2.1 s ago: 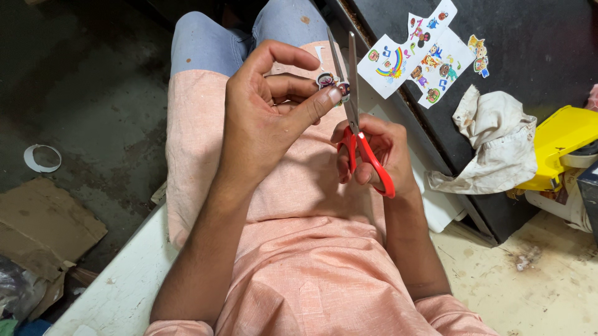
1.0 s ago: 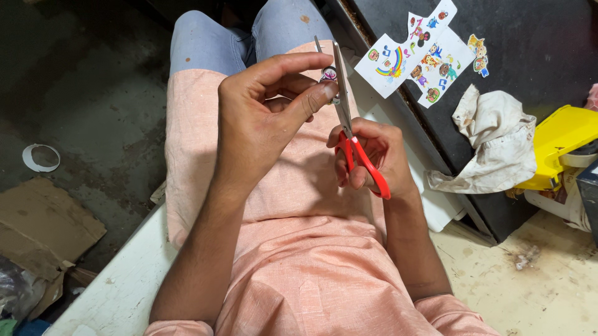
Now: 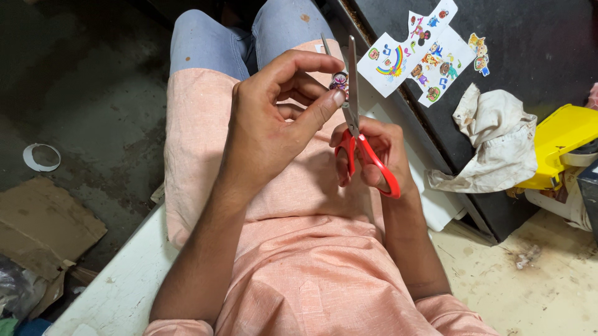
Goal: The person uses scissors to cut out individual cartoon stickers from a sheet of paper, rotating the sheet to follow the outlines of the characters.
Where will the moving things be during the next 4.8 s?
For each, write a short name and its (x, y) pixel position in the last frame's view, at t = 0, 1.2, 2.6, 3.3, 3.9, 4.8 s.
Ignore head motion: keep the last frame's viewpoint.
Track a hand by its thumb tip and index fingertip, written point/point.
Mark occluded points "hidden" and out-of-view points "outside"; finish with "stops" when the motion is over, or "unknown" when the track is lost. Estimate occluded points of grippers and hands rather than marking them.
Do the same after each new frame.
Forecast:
red-handled scissors: (355, 133) (361, 132) (354, 133) (356, 137) (353, 143) (399, 113)
small cut-out cartoon character sticker: (340, 86) (339, 99) (332, 105) (331, 112) (326, 117) (328, 127)
left hand: (340, 96)/(337, 67) (346, 109)/(319, 95) (343, 116)/(330, 96) (338, 123)/(335, 107) (334, 129)/(332, 113) (363, 129)/(358, 105)
right hand: (371, 175)/(336, 142) (389, 175)/(338, 126) (366, 179)/(334, 131) (376, 179)/(337, 144) (373, 185)/(337, 148) (401, 126)/(372, 122)

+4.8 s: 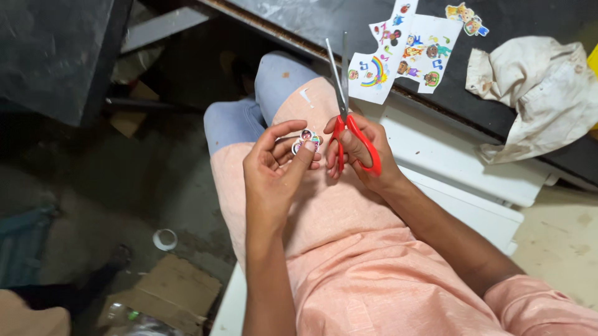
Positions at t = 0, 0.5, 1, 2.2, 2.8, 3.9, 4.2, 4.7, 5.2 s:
red-handled scissors: (346, 118) (368, 91) (362, 117) (428, 104) (396, 122) (350, 163) (321, 180) (289, 177) (293, 175)
small cut-out cartoon character sticker: (307, 142) (324, 123) hidden (436, 42) stops
sticker sheet with rainbow: (384, 53) (384, 53) (384, 53) (338, 51) (296, 126) (276, 91) (288, 95) (301, 107) (289, 109)
left hand: (310, 146)/(302, 124) (352, 120)/(346, 97) (446, 24)/(433, 13) (332, 72)/(324, 58) (238, 139)/(241, 122) (229, 133)/(233, 112) (237, 134)/(235, 112) (250, 155)/(239, 130) (246, 154)/(222, 130)
right hand: (347, 131)/(329, 131) (371, 97)/(346, 101) (362, 104)/(340, 112) (423, 103)/(399, 102) (354, 134)/(369, 116) (340, 174)/(336, 161) (313, 205)/(315, 178) (288, 213)/(281, 179) (284, 210)/(287, 176)

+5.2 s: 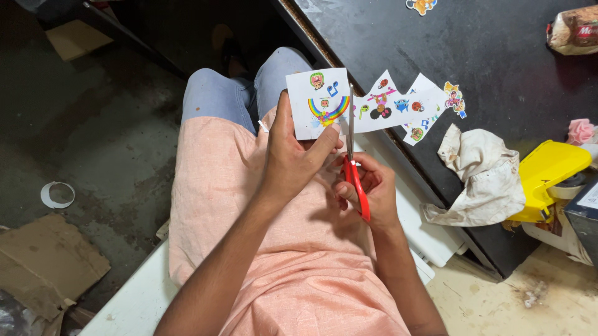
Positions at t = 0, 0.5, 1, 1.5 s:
sticker sheet with rainbow: (349, 108) (351, 113) (358, 117) (356, 118)
left hand: (335, 126)/(320, 100) (337, 131)/(324, 101) (346, 136)/(333, 108) (345, 138)/(334, 112)
right hand: (339, 186)/(338, 163) (345, 185)/(336, 161) (362, 181)/(341, 160) (362, 184)/(340, 163)

